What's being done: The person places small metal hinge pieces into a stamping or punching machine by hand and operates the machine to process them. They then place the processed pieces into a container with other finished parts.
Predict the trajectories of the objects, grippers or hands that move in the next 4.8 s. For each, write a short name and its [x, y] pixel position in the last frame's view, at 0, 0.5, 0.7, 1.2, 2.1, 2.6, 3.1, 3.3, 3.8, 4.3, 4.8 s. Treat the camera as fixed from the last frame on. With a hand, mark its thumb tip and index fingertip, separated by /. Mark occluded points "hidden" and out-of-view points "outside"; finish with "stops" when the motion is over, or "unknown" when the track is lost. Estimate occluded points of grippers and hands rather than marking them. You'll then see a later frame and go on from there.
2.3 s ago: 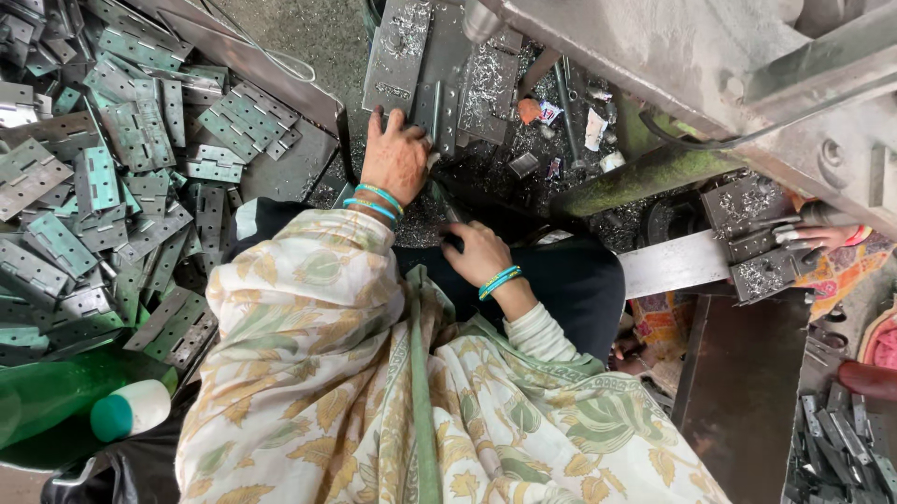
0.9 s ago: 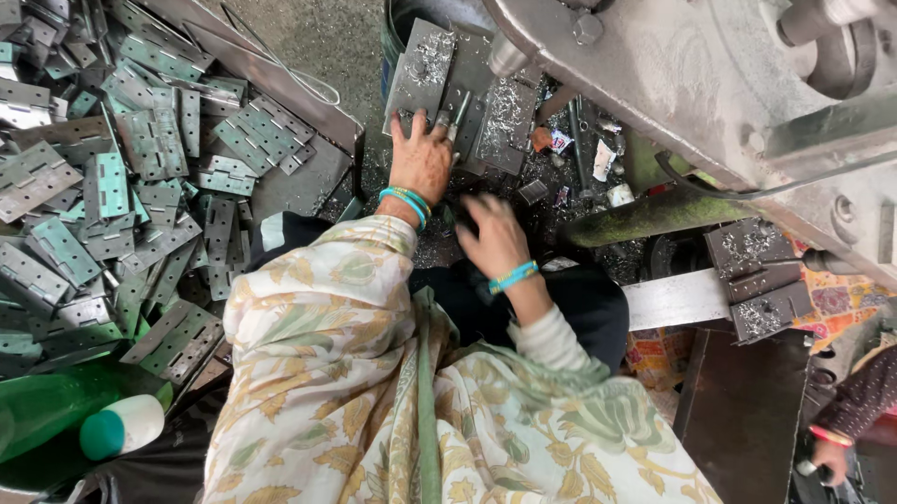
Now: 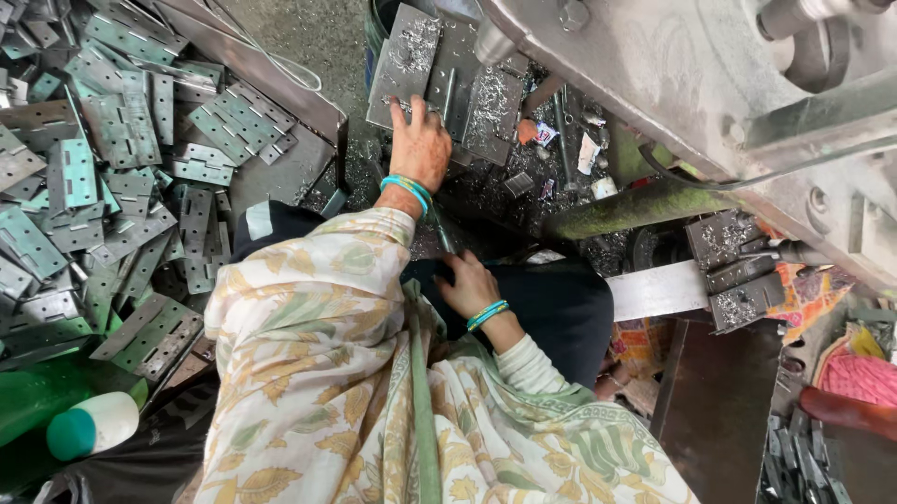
bent metal lever with black grip: [443, 237] [439, 251] [443, 239] [435, 238] [432, 249] [411, 197] [407, 203] [413, 199] [413, 195] [428, 200] [440, 219]
perforated steel hinge: [448, 101] [447, 106] [443, 97] [446, 76] [451, 56] [450, 41] stops
perforated steel hinge: [235, 125] [235, 125] [235, 125] [235, 125] [235, 125] [235, 125] [235, 125] [235, 125] [208, 119] [340, 101] [442, 113]
left hand: [438, 140]/[433, 131] [440, 144]/[434, 136] [436, 134]/[431, 130] [434, 120]/[431, 116] [447, 108]/[438, 84] [329, 118]/[310, 91] [248, 184]/[235, 156] [250, 154]/[216, 127] [238, 138]/[187, 127] [335, 118]/[310, 77] [444, 161]/[433, 129]
right hand: [437, 278]/[441, 257] [432, 290]/[431, 271] [436, 280]/[440, 261] [430, 284]/[430, 264] [427, 289]/[425, 272] [434, 248]/[434, 231] [430, 252]/[431, 236] [433, 252]/[433, 235] [431, 255]/[432, 236] stops

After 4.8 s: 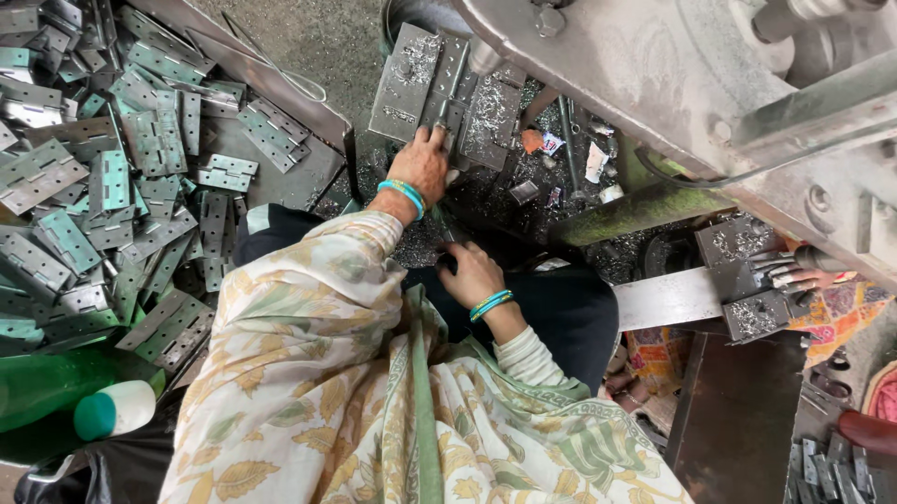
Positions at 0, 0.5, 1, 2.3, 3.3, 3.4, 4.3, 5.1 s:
bent metal lever with black grip: [443, 227] [444, 239] [443, 229] [439, 255] [440, 226] [439, 225] [452, 232] [444, 222]
perforated steel hinge: [443, 126] [439, 103] [446, 91] [455, 76] [450, 98] [446, 108] [471, 162] [445, 118]
left hand: [450, 173]/[440, 143] [438, 148]/[447, 128] [442, 131]/[439, 123] [449, 118]/[442, 100] [443, 139]/[441, 112] [441, 155]/[435, 125] [449, 158]/[442, 145] [437, 147]/[435, 132]
right hand: [438, 266]/[439, 247] [439, 281]/[442, 262] [445, 270]/[452, 255] [429, 297]/[430, 279] [435, 266]/[440, 247] [436, 265]/[442, 245] [483, 190]/[498, 158] [449, 248]/[460, 206]

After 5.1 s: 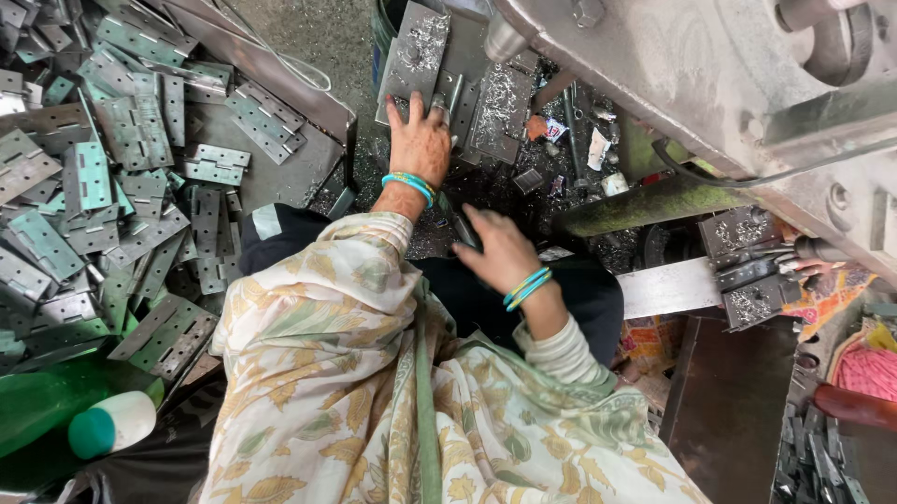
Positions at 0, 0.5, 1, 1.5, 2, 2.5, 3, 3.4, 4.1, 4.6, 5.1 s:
bent metal lever with black grip: [453, 217] [447, 233] [446, 237] [443, 234] [444, 246] [429, 201] [429, 193] [431, 194] [446, 216] stops
perforated steel hinge: [454, 105] [453, 90] [455, 75] [456, 57] [463, 54] [463, 41] stops
perforated steel hinge: [264, 118] [264, 118] [264, 118] [264, 118] [264, 118] [264, 118] [259, 100] [250, 100] [444, 91] [440, 104] [448, 98]
left hand: [443, 136]/[440, 118] [444, 131]/[442, 112] [445, 112]/[443, 98] [445, 114]/[439, 99] [455, 112]/[448, 88] [300, 152]/[285, 130] [276, 121]/[244, 110] [269, 109]/[223, 98] [459, 145]/[447, 116] [445, 137]/[432, 105] [441, 133]/[434, 119]
right hand: [459, 246]/[470, 201] [445, 273]/[452, 233] [442, 277]/[444, 258] [442, 278]/[444, 259] [439, 287]/[437, 268] [442, 253]/[444, 234] [442, 252]/[444, 232] [443, 256]/[444, 235] stops

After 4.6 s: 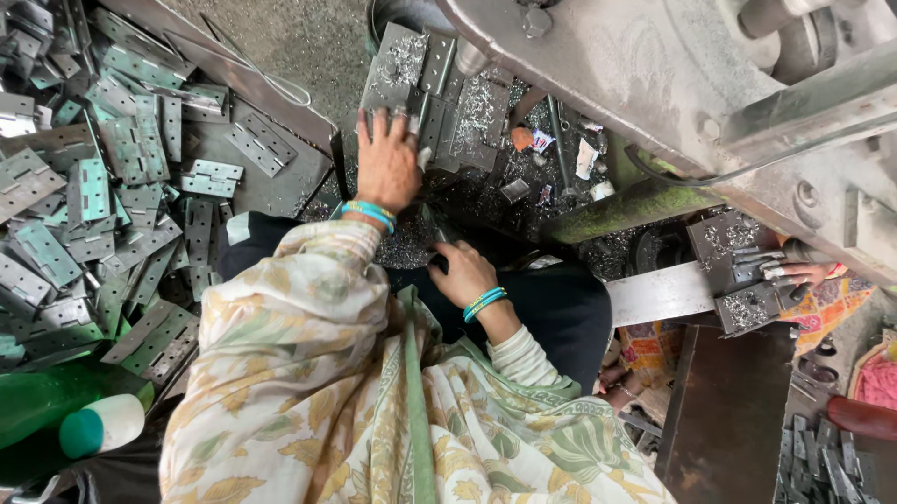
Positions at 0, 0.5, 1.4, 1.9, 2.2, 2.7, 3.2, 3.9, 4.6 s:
bent metal lever with black grip: [433, 227] [434, 230] [434, 250] [439, 248] [440, 239] [433, 231] [436, 229] [441, 237] [435, 239]
perforated steel hinge: [423, 122] [434, 118] [445, 100] [452, 86] [448, 78] [441, 87] [433, 140] [470, 129] [438, 115]
left hand: [430, 152]/[417, 123] [428, 149]/[422, 137] [434, 136]/[433, 119] [438, 124]/[435, 107] [441, 117]/[435, 99] [429, 131]/[428, 115] [419, 176]/[420, 156] [436, 126]/[430, 107] [434, 146]/[428, 129]
right hand: [430, 268]/[434, 248] [431, 269]/[433, 251] [428, 290]/[430, 272] [431, 288]/[432, 268] [436, 273]/[442, 256] [433, 271]/[438, 256] [432, 266]/[438, 240] [490, 158]/[500, 140] [431, 281]/[438, 253]

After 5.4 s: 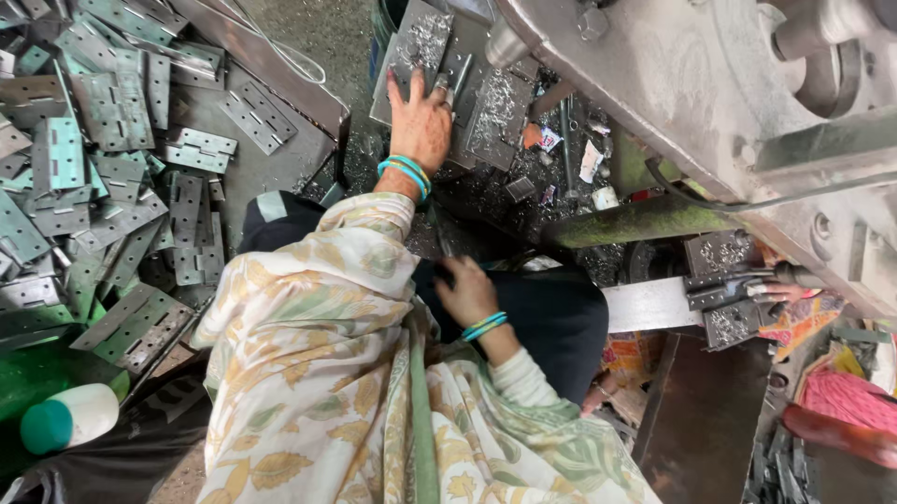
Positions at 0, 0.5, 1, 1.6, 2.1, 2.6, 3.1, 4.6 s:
bent metal lever with black grip: [440, 242] [445, 239] [442, 231] [443, 236] [415, 205] [418, 202] [433, 208] [444, 230]
perforated steel hinge: [458, 85] [464, 70] [465, 58] [467, 48] stops
perforated steel hinge: [200, 150] [200, 150] [200, 150] [200, 150] [178, 151] [188, 139] [223, 107] [451, 112]
left hand: [445, 113]/[443, 97] [451, 114]/[445, 90] [455, 105]/[448, 83] [450, 112]/[440, 85] [238, 169]/[231, 150] [237, 138]/[232, 138] [220, 129]/[227, 97] [439, 144]/[435, 120]
right hand: [438, 280]/[442, 263] [438, 274]/[442, 257] [439, 266]/[445, 250] [435, 277]/[439, 256] [432, 259]/[433, 242] [431, 260]/[432, 242] [439, 264]/[440, 246] [435, 272]/[443, 252]

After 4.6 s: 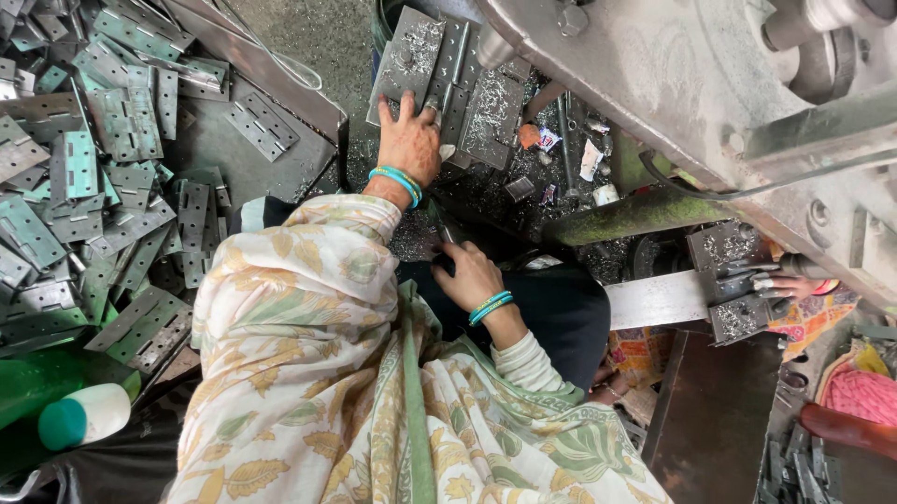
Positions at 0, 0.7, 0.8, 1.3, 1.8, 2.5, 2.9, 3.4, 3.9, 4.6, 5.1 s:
bent metal lever with black grip: [442, 228] [445, 234] [436, 248] [443, 242] [442, 241] [438, 255] [444, 226] [443, 224] [438, 233] [444, 239] [442, 231]
perforated steel hinge: [444, 112] [446, 106] [448, 105] [455, 89] [456, 71] [466, 71] [454, 85] [447, 109] [442, 145] [441, 120] [442, 103]
left hand: [435, 144]/[432, 121] [439, 140]/[434, 121] [440, 139]/[435, 121] [443, 120]/[442, 107] [446, 100]/[442, 93] [450, 110]/[448, 89] [441, 133]/[436, 119] [435, 164]/[434, 123] [433, 171]/[431, 154] [414, 122]/[412, 89] [434, 138]/[430, 121]
right hand: [434, 270]/[441, 250] [438, 274]/[445, 256] [428, 283]/[430, 267] [435, 276]/[438, 259] [434, 275]/[438, 257] [428, 287]/[428, 273] [436, 265]/[441, 250] [434, 262]/[438, 246] [436, 265]/[445, 227] [460, 163]/[455, 139] [434, 285]/[438, 249]

